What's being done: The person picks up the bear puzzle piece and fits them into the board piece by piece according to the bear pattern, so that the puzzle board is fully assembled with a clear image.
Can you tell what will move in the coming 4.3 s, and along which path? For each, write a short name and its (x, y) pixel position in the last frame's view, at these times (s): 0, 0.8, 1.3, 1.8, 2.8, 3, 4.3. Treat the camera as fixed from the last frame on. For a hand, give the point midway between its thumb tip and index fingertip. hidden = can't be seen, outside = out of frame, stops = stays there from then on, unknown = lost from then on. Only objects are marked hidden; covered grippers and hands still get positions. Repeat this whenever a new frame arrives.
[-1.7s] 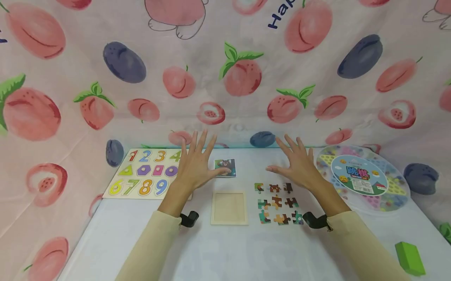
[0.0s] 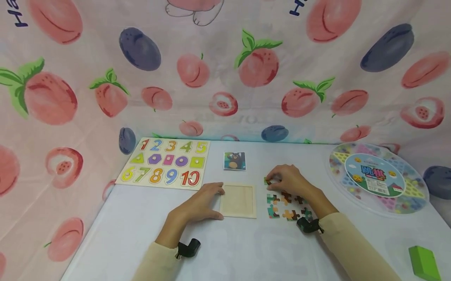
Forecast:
olive green corner puzzle piece: (268, 181) (259, 177) (250, 181) (239, 192) (228, 189) stops
right hand: (268, 184) (260, 181) (251, 184) (240, 192) (230, 191) stops

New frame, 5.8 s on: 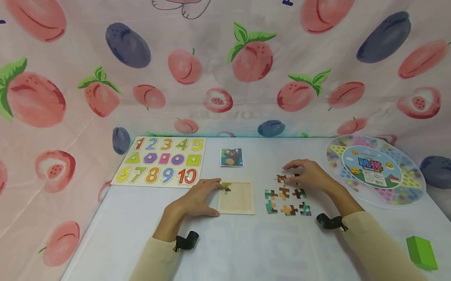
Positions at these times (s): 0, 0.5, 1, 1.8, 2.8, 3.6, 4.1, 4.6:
bear face puzzle piece: (281, 179) (282, 178) (282, 179) (277, 175) (250, 179) (234, 187) stops
right hand: (285, 174) (283, 178) (284, 179) (280, 176) (253, 179) (236, 187) stops

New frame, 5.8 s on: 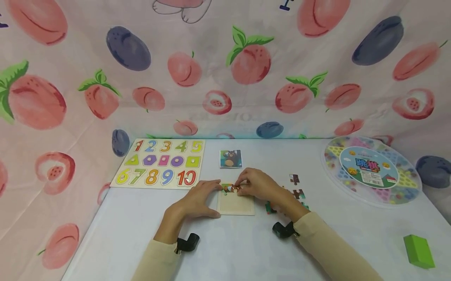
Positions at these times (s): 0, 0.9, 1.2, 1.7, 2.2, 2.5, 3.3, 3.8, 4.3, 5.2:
dark purple corner puzzle piece: (295, 179) (295, 179) (295, 179) (295, 178) (294, 178) (295, 178) (293, 178) (281, 176) (264, 178) (245, 187)
right hand: (237, 189) (281, 168) (292, 170) (295, 176) (294, 178) (294, 179) (291, 179) (280, 177) (264, 179) (245, 188)

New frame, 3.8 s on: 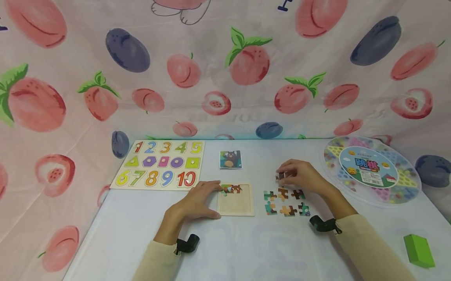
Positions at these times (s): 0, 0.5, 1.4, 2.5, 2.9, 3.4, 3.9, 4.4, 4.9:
dark purple corner puzzle piece: (280, 176) (263, 178) (245, 188) stops
right hand: (279, 177) (264, 179) (244, 189) (243, 192) (243, 192) (245, 191) (265, 180) (271, 193) (271, 195)

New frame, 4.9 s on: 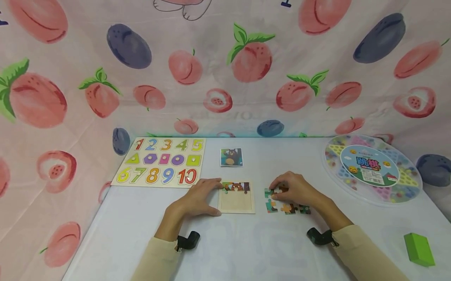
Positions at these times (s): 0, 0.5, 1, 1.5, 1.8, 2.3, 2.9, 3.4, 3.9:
teal edge puzzle piece: (270, 193) (270, 193) (268, 191) (260, 184) (253, 186) (243, 190) (231, 196) (225, 194) (225, 194)
right hand: (272, 193) (272, 195) (271, 192) (263, 185) (255, 187) (245, 191) (233, 197) (228, 196) (228, 196)

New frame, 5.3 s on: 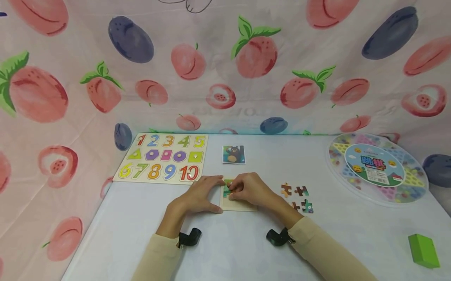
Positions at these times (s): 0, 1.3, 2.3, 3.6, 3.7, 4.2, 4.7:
right hand: (230, 194) (231, 193) (277, 180) (285, 192) (285, 192) (286, 187) (283, 186)

